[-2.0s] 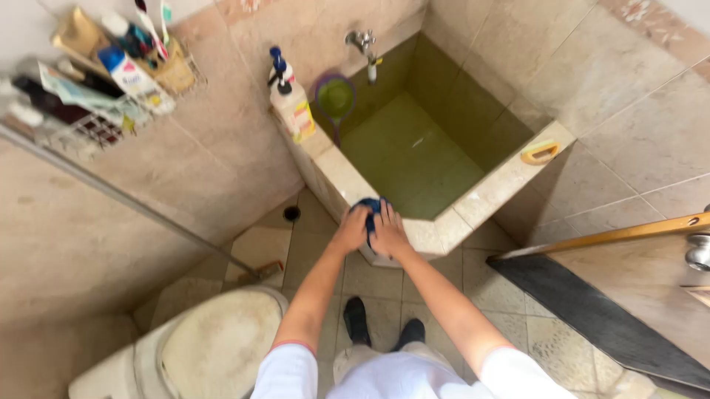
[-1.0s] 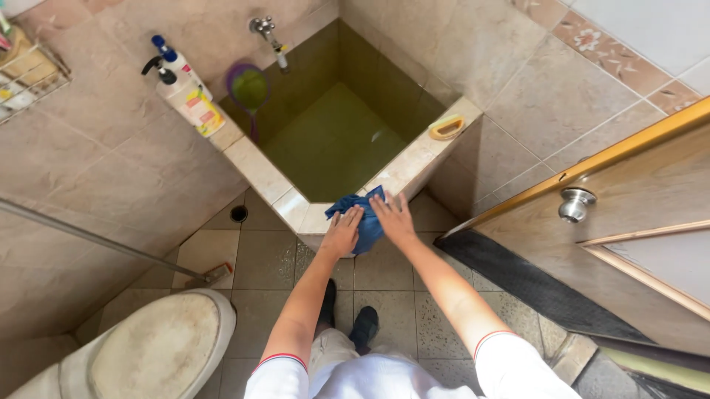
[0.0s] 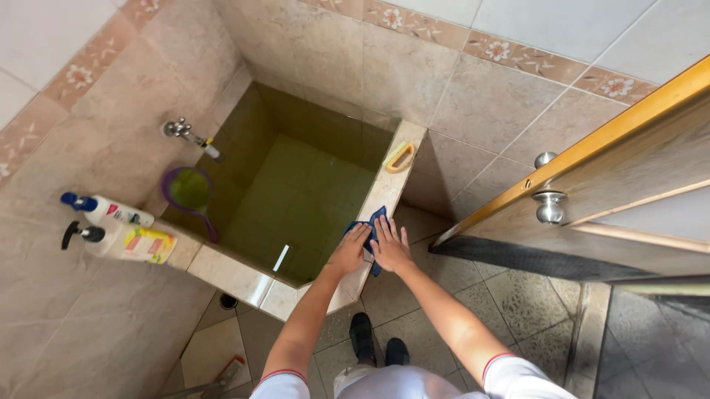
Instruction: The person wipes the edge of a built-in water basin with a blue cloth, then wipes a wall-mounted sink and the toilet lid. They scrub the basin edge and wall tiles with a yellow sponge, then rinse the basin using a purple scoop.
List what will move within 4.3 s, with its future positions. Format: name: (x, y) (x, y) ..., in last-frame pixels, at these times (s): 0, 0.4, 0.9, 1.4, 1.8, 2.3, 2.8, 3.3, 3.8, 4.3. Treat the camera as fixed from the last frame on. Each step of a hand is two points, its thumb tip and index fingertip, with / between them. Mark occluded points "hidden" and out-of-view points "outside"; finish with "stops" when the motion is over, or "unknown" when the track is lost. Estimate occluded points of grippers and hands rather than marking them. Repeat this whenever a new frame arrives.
blue cloth: (371, 232) (382, 210) (383, 198) (374, 220) (350, 275) (321, 310) (281, 306) (245, 289) (232, 276) (226, 272)
left hand: (361, 249)/(372, 226) (376, 228)/(382, 210) (377, 223)/(377, 197) (374, 241)/(358, 223) (354, 300)/(330, 290) (337, 344)/(303, 333) (290, 334)/(258, 325) (255, 315)/(223, 296) (243, 304)/(215, 283) (234, 299)/(209, 279)
right hand: (372, 240)/(375, 220) (378, 226)/(382, 203) (381, 214)/(382, 193) (373, 236)/(363, 217) (349, 295)/(329, 285) (320, 329)/(297, 320) (276, 324)/(256, 313) (240, 299)/(221, 288) (228, 290)/(213, 275) (221, 285)/(207, 271)

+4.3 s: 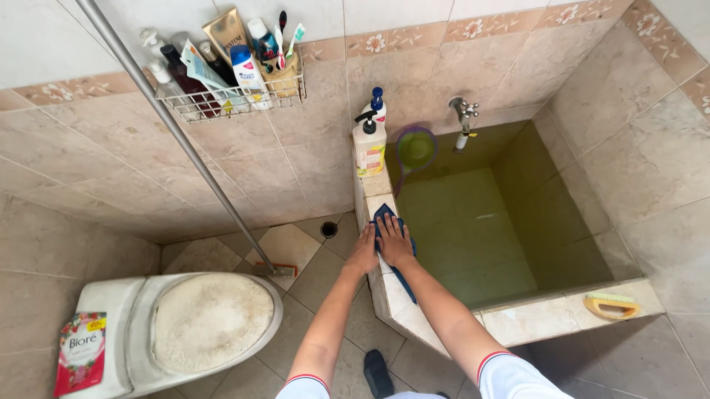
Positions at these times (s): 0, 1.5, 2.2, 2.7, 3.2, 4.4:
blue cloth: (388, 233) (393, 271) (477, 320) (536, 318) (554, 327) (553, 314)
left hand: (373, 256)/(373, 224) (380, 287)/(378, 264) (470, 337)/(474, 310) (504, 339)/(528, 325) (517, 323)/(548, 334) (536, 325)/(553, 316)
right hand: (377, 237)/(377, 217) (386, 279)/(380, 259) (488, 324)/(483, 304) (546, 334)/(537, 313) (555, 339)/(557, 321) (538, 327)/(564, 316)

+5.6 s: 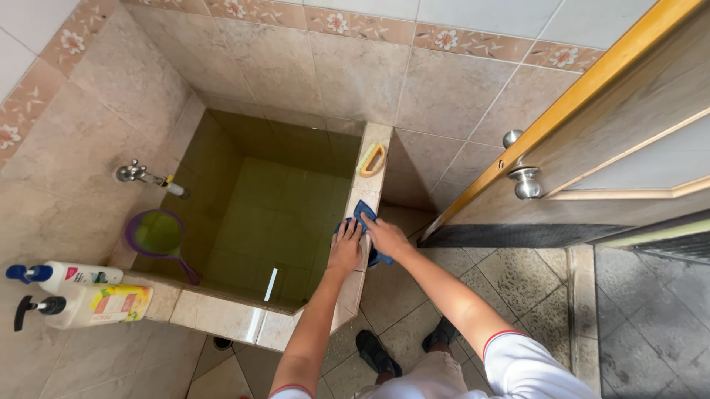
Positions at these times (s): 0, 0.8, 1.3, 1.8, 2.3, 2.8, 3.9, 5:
blue cloth: (364, 224) (348, 248) (323, 306) (272, 334) (203, 328) (175, 334) (185, 334) (261, 345)
left hand: (359, 246)/(361, 224) (351, 266)/(353, 254) (320, 332)/(302, 317) (279, 355)/(255, 347) (228, 352)/(195, 333) (180, 350)/(168, 341) (199, 348)/(181, 338) (268, 363)/(257, 348)
right hand: (366, 232)/(360, 214) (361, 259)/(346, 245) (315, 322)/(293, 309) (272, 351)/(249, 343) (210, 339)/(189, 328) (193, 342)/(171, 331) (201, 341)/(171, 333) (274, 360)/(251, 343)

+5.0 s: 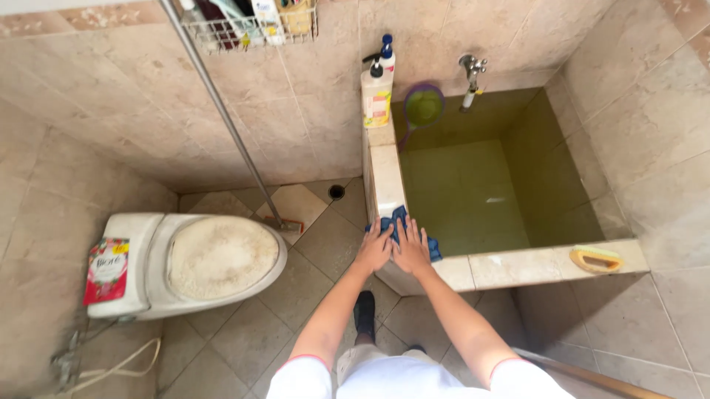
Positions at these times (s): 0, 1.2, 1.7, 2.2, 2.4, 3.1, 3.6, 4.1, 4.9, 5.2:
blue cloth: (399, 227) (413, 250) (385, 198) (378, 161) (376, 149) (382, 158) (380, 155) (379, 156) (382, 184) (378, 208)
left hand: (390, 239)/(395, 225) (396, 271)/(398, 245) (382, 213)/(382, 198) (373, 178)/(376, 161) (371, 162)/(374, 148) (377, 168)/(378, 158) (379, 162)/(378, 157) (378, 165)/(375, 157) (380, 206)/(385, 189) (375, 232)/(380, 209)
right hand: (392, 243)/(397, 218) (399, 258)/(400, 235) (384, 211)/(383, 189) (378, 177)/(378, 157) (375, 165)/(378, 145) (379, 175)/(380, 153) (376, 172)/(381, 151) (377, 175)/(379, 153) (382, 200)/(384, 180) (379, 229)/(380, 206)

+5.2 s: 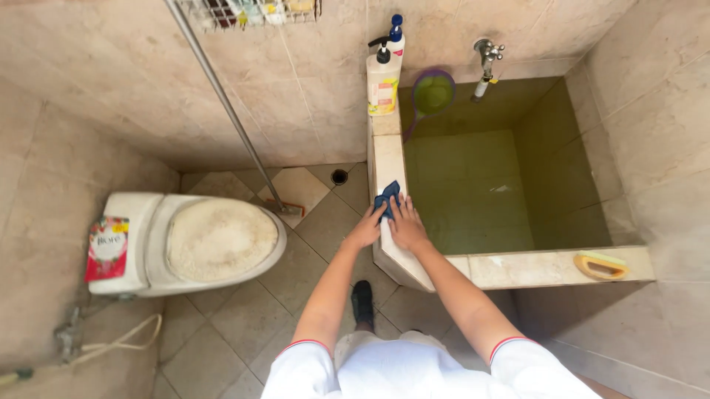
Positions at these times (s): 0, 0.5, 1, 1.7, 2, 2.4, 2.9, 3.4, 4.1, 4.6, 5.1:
blue cloth: (388, 198) (430, 254) (513, 270) (544, 263) (568, 268) (573, 270) (581, 266) (575, 331) outside outside outside
left hand: (384, 224)/(390, 200) (445, 275)/(433, 256) (503, 291)/(512, 275) (518, 263)/(541, 259) (532, 265)/(560, 260) (537, 264)/(568, 264) (540, 260)/(569, 257) (562, 317)/(582, 326) outside outside outside
right hand: (389, 220)/(390, 197) (443, 275)/(437, 252) (529, 288)/(526, 269) (540, 267)/(549, 268) (566, 270)/(581, 267) (565, 276)/(586, 272) (573, 270)/(589, 262) (579, 342)/(589, 342) outside outside outside

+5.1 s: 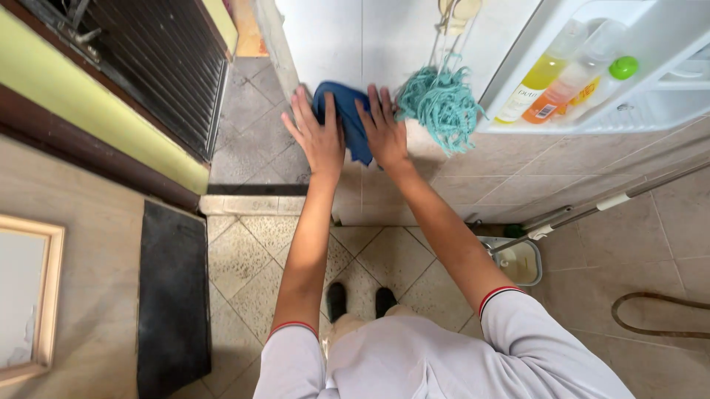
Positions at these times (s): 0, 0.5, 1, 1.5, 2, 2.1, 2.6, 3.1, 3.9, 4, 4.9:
blue cloth: (346, 117) (338, 142) (358, 156) (409, 148) (460, 139) (474, 134) (478, 123) (444, 148) (397, 142) (404, 142) (521, 132)
left hand: (335, 111)/(328, 91) (316, 125)/(328, 115) (345, 162)/(349, 136) (398, 163)/(380, 143) (426, 134)/(403, 143) (441, 132)/(428, 141) (445, 138)/(434, 138) (416, 140)/(423, 143) (372, 132)/(374, 124) (388, 130)/(391, 124) (484, 128)/(502, 120)
right hand: (372, 113)/(353, 99) (365, 146)/(354, 127) (377, 154)/(374, 148) (435, 134)/(445, 136) (484, 130)/(502, 126) (512, 118)/(528, 119) (501, 104)/(497, 98) (471, 134)/(470, 131) (427, 122)/(426, 123) (430, 127)/(427, 125) (562, 109)/(561, 109)

